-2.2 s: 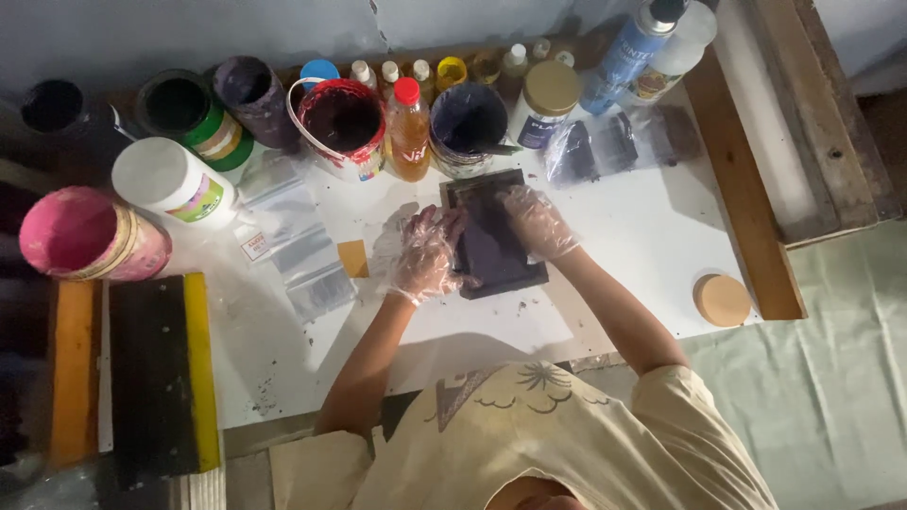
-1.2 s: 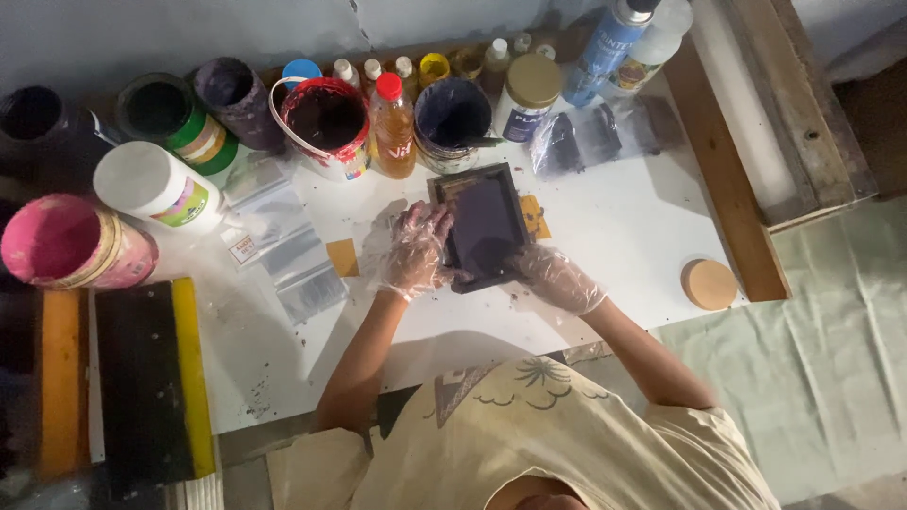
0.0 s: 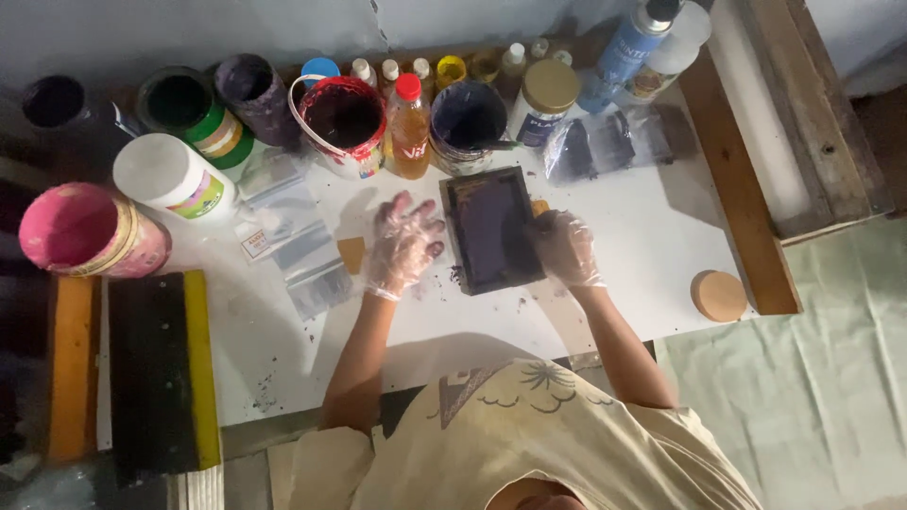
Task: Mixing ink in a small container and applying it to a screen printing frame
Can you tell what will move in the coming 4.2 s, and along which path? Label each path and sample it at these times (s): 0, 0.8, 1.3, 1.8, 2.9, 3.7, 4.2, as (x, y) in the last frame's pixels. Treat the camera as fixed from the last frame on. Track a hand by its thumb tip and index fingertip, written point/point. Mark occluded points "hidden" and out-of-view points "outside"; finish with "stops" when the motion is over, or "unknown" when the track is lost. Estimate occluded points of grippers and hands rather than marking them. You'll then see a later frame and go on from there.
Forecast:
small wooden screen printing frame: (492, 231) (491, 230) (499, 229) (554, 211) (504, 240) (600, 229) (575, 227)
left hand: (399, 201)/(421, 188) (449, 249)/(455, 231) (449, 243)/(454, 220) (449, 240)/(448, 211) (434, 235)/(409, 205) (528, 258)/(514, 225) (450, 230)/(445, 212)
right hand: (523, 227)/(534, 226) (531, 225)/(535, 225) (535, 224)/(539, 223) (584, 216)/(592, 219) (538, 231)/(546, 229) (631, 237)/(640, 241) (604, 230)/(612, 235)

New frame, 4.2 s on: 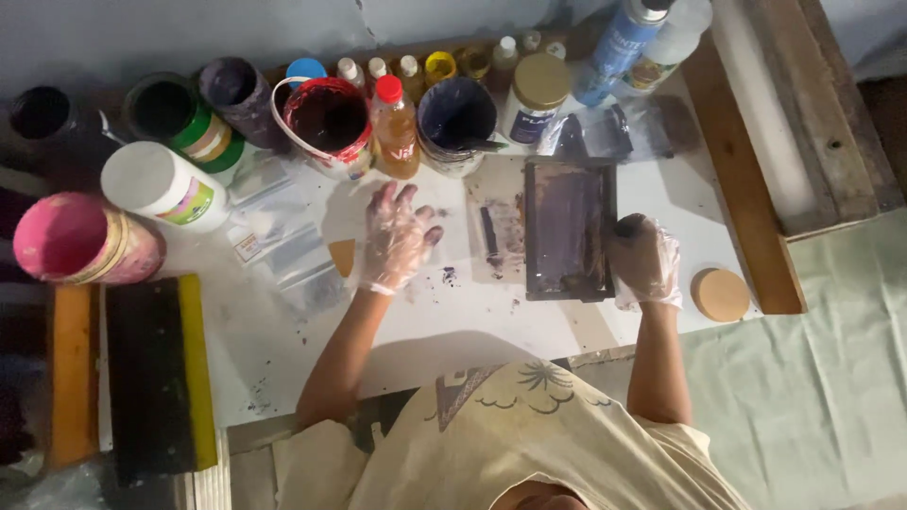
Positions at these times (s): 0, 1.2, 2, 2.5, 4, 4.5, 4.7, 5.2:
small wooden screen printing frame: (570, 228) (452, 229) (453, 227) (455, 226) (456, 221) (442, 226) stops
small ink-covered squeegee: hidden hidden hidden (565, 219) (531, 210) (530, 213) (534, 213) (529, 219)
left hand: (444, 230)/(439, 211) (425, 250)/(407, 247) (423, 258)/(410, 245) (424, 250)/(399, 245) (427, 233)/(411, 232) (417, 238)/(400, 233) (420, 239)/(403, 227) (415, 239)/(389, 245)
right hand: (601, 229)/(610, 234) (494, 231)/(497, 225) (501, 209)/(508, 210) (552, 214)/(558, 218) (508, 214)/(522, 212) (512, 219)/(521, 216) (512, 223)/(523, 221) (506, 227)/(515, 227)

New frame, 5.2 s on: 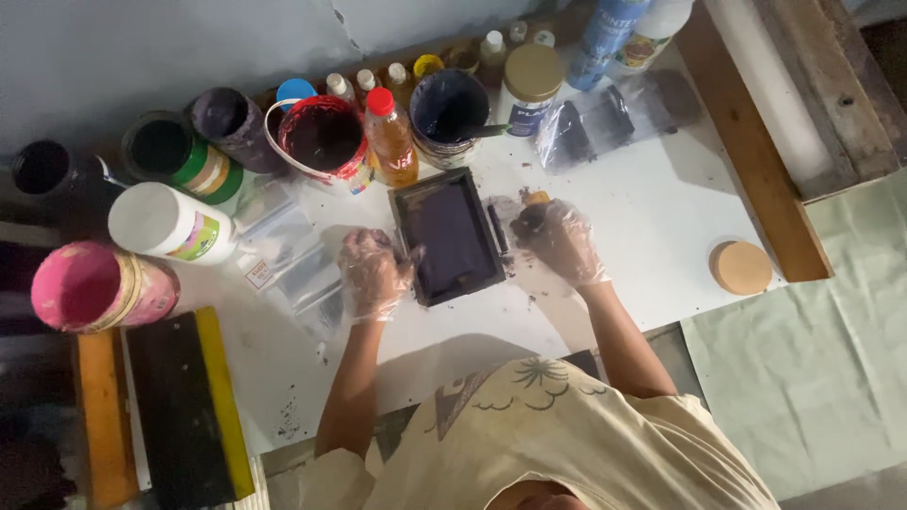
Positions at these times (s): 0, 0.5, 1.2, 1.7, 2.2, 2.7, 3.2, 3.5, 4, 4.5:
small ink-covered squeegee: (530, 218) (476, 271) (456, 198) (480, 250) (484, 266) (462, 246) (457, 218) (471, 260) (453, 203) (470, 261)
left hand: (418, 252)/(393, 261) (402, 264)/(387, 232) (413, 249)/(417, 229) (422, 261)/(418, 229) (418, 247)/(417, 226) (440, 281)/(419, 226) (442, 292)/(411, 229) (409, 246)/(411, 229) (409, 248)/(412, 228) (418, 263)/(415, 231)
right hand: (507, 230)/(517, 228) (475, 291)/(469, 270) (461, 205)/(455, 196) (486, 260)/(480, 250) (485, 272)/(484, 266) (454, 261)/(458, 249) (459, 225)/(457, 216) (474, 266)/(473, 254) (451, 205)/(448, 191) (481, 266)/(475, 251)

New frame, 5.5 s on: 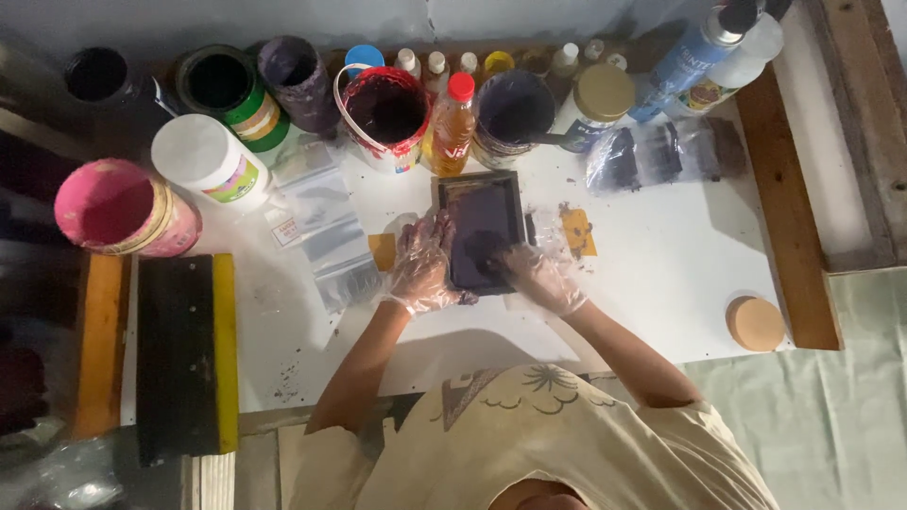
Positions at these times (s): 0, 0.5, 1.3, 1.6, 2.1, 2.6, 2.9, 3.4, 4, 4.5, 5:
small ink-covered squeegee: (495, 262) (504, 212) (500, 247) (492, 203) (490, 251) (500, 202) (494, 233) (499, 277) (496, 281) hidden hidden
left hand: (466, 298)/(454, 220) (468, 279)/(459, 220) (456, 246)/(464, 219) (454, 261)/(458, 217) (452, 232)/(464, 221) (463, 270)/(454, 218) (445, 238)/(460, 220) (461, 264)/(459, 220) (471, 309)/(448, 221) (452, 254)/(428, 241) (457, 256)/(429, 260)
right hand: (501, 268)/(500, 255) (503, 219)/(504, 208) (486, 252)/(491, 243) (487, 202)/(487, 193) (502, 255)/(500, 244) (497, 203)/(501, 201) (493, 240)/(495, 230) (494, 290)/(494, 277) (488, 310)/(494, 281) (565, 241)/(562, 237) (554, 243)/(556, 235)

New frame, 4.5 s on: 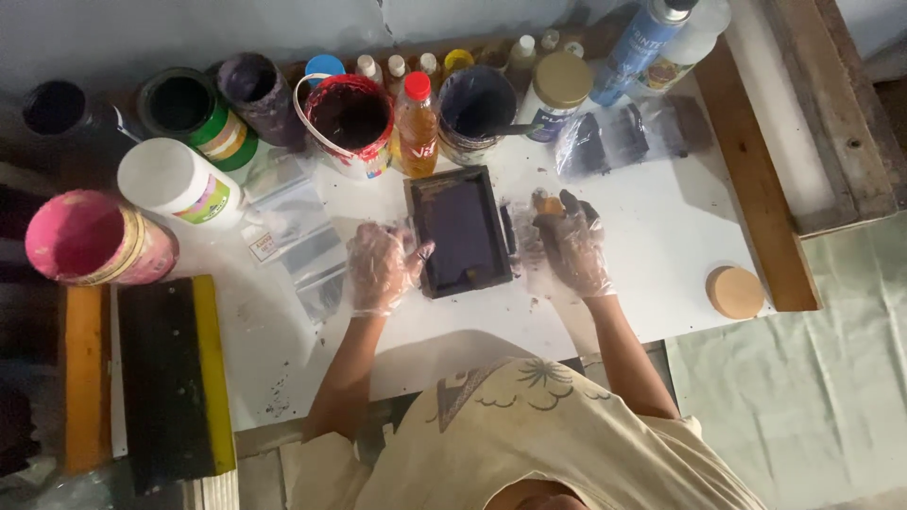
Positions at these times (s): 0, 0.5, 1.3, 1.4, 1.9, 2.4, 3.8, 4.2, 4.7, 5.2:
small wooden screen printing frame: (458, 231) (458, 232) (459, 231) (459, 230) (455, 228) (454, 230) (410, 241) stops
left hand: (429, 251)/(404, 241) (435, 253)/(408, 260) (442, 251)/(416, 254) (442, 250)/(417, 252) (437, 244)/(414, 253) (426, 246)/(407, 253) (381, 262)/(364, 273) (389, 261)/(371, 273) stops
right hand: (540, 227)/(537, 224) (527, 229)/(529, 221) (520, 229)/(519, 220) (520, 233)/(522, 219) (520, 232)/(521, 221) (519, 226)/(521, 220) (560, 221)/(553, 207) stops

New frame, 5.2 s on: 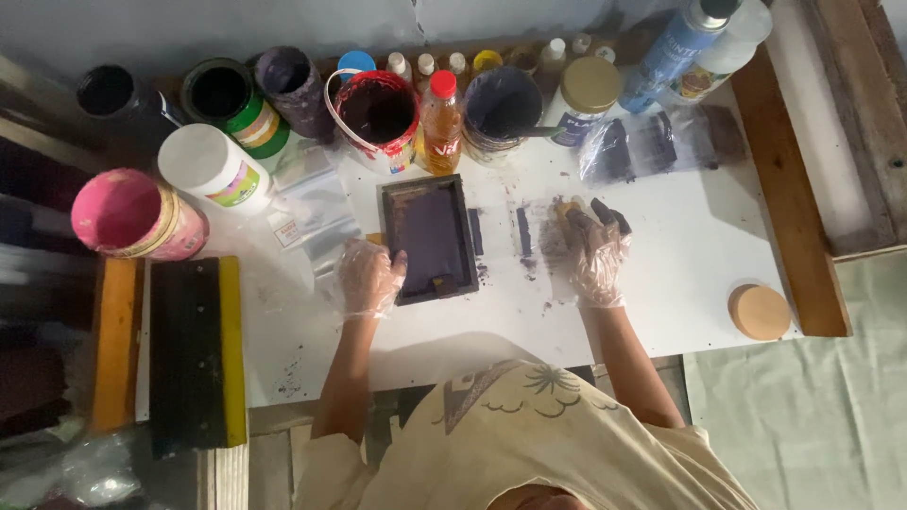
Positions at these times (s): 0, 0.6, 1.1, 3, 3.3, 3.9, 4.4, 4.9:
small ink-covered squeegee: hidden (452, 284) (450, 264) (437, 236) (448, 268) (442, 243) (435, 208) (447, 264)
left hand: (405, 257)/(384, 268) (414, 309)/(380, 218) (435, 314)/(391, 221) (379, 243)/(391, 209) (388, 241)/(394, 208) (416, 273)/(393, 214) (433, 304)/(392, 216) (388, 243)/(396, 212)
right hand: (572, 224)/(570, 212) (447, 307)/(456, 282) (444, 278)/(446, 265) (447, 239)/(449, 225) (457, 270)/(462, 268) (456, 255)/(452, 245) (427, 213)/(446, 207) (446, 272)/(445, 268)

